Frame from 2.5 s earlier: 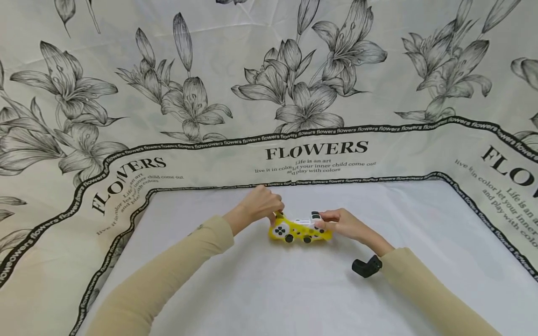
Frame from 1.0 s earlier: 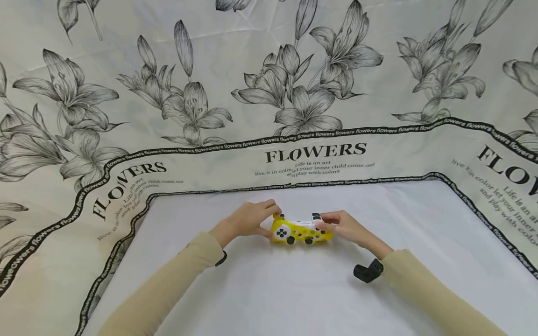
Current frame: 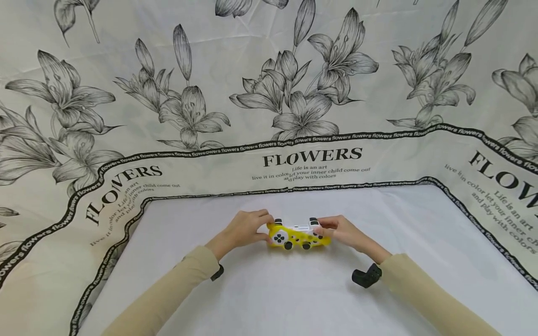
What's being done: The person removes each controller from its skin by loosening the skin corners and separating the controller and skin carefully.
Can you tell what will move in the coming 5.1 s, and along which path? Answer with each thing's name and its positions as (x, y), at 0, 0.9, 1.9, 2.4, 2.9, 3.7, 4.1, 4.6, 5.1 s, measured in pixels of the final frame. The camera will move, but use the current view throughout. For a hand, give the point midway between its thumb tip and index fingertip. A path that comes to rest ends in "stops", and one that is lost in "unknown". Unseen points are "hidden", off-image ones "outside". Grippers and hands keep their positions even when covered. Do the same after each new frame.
left hand: (281, 232) (281, 239) (278, 241) (275, 244) (272, 249) (271, 239) (276, 237) (274, 237) (279, 229)

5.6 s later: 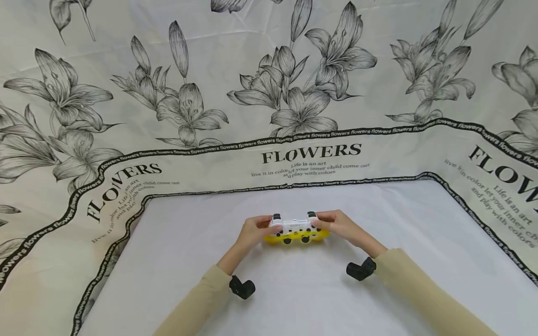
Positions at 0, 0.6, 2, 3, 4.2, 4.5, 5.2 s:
right hand: (319, 218) (319, 218) (326, 217) (319, 230) (317, 230) stops

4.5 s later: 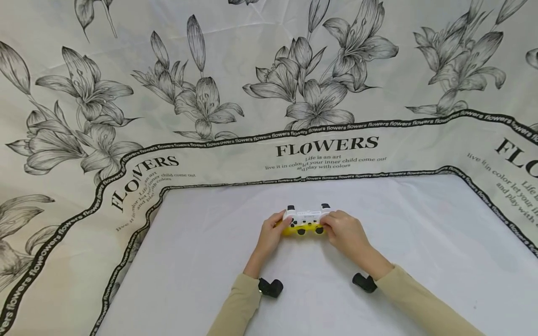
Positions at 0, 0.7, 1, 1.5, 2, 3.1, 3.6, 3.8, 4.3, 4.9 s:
right hand: (331, 223) (329, 226) (329, 227) (327, 231) (330, 233) (331, 236) (329, 233) (328, 232) (311, 230) (313, 228)

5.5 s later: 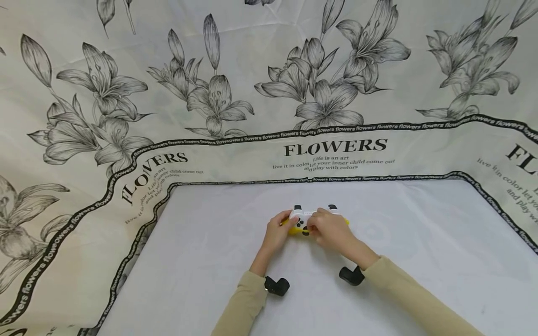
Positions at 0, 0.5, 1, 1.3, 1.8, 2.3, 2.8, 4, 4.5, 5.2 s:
right hand: (320, 229) (319, 233) (318, 234) (319, 235) (320, 237) (318, 238) (320, 237) (342, 229) (346, 228) (351, 234)

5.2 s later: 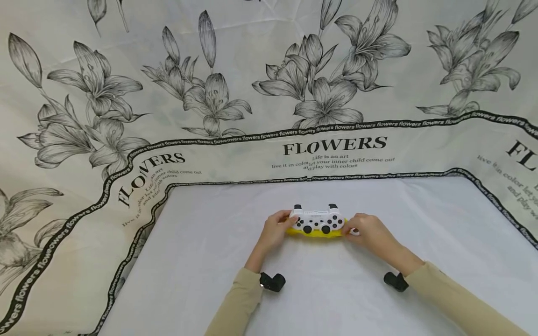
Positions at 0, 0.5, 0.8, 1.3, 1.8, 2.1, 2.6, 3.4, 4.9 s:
left hand: (305, 214) (304, 217) (303, 220) (297, 222) (297, 222) (298, 222) (297, 219) (293, 221) (290, 224)
right hand: (351, 234) (356, 219) (352, 221) (352, 222) (352, 224) (352, 224) (352, 226) stops

